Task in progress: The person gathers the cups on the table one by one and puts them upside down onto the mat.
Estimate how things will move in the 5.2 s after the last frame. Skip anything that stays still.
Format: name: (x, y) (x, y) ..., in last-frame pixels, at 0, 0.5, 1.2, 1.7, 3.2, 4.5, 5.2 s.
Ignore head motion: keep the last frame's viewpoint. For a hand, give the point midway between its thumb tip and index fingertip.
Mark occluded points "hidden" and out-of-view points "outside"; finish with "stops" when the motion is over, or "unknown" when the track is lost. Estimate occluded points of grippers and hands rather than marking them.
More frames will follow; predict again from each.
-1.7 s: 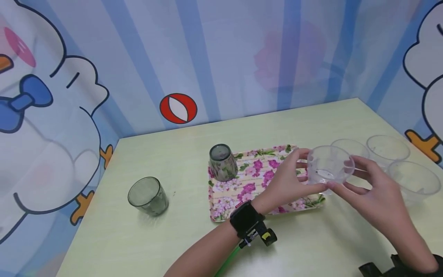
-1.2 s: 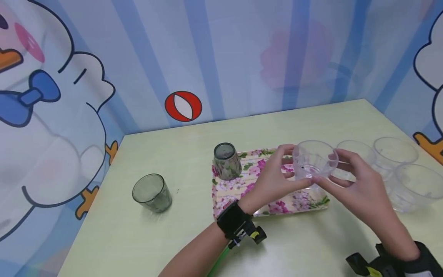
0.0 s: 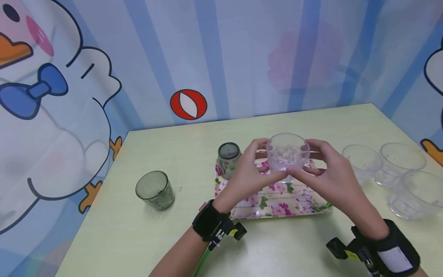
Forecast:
clear faceted plastic cup: (287, 155) (279, 151) (277, 149) (277, 148) (273, 147) (269, 146) (268, 145)
left hand: (275, 155) (268, 150) (265, 148) (265, 150) (263, 148) (259, 145) (256, 142)
right hand: (290, 153) (282, 148) (277, 144) (276, 145) (283, 143) (284, 147) (282, 150)

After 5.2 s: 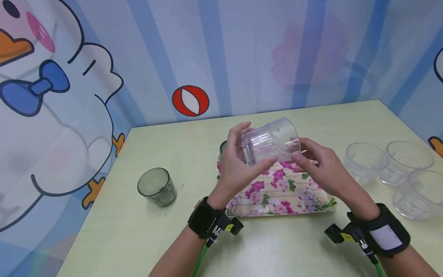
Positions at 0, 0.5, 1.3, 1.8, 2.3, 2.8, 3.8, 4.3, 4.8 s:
clear faceted plastic cup: (270, 143) (266, 141) (261, 144) (261, 145) (263, 147) (265, 151) stops
right hand: (284, 148) (280, 150) (274, 158) (279, 146) (271, 147) (265, 151) unknown

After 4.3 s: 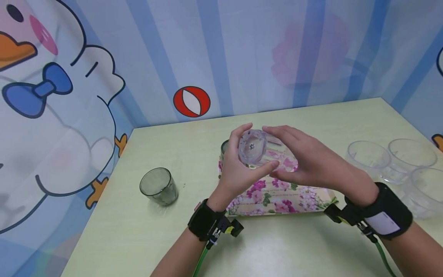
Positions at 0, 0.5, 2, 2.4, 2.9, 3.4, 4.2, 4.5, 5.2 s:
clear faceted plastic cup: (267, 150) (267, 150) (269, 142) (268, 143) (268, 142) (266, 140) (271, 146) (272, 146) (273, 142)
right hand: (264, 151) (265, 152) (269, 146) (269, 147) (268, 146) (267, 144) (272, 141) (272, 142) (274, 137)

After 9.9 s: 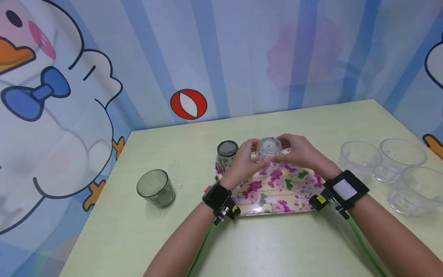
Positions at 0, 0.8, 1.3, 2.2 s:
left hand: (260, 150) (261, 146) (269, 144) (306, 148)
right hand: (269, 149) (274, 143) (291, 144) (339, 139)

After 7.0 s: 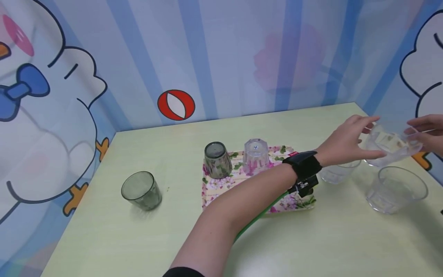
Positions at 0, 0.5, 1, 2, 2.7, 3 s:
clear faceted plastic cup: (390, 145) (390, 145) (383, 146) (356, 150) (341, 151) (335, 148)
left hand: (369, 136) (367, 134) (358, 134) (333, 141) (316, 144) (311, 142)
right hand: (397, 127) (399, 123) (394, 127) (359, 137) (344, 144) (337, 142)

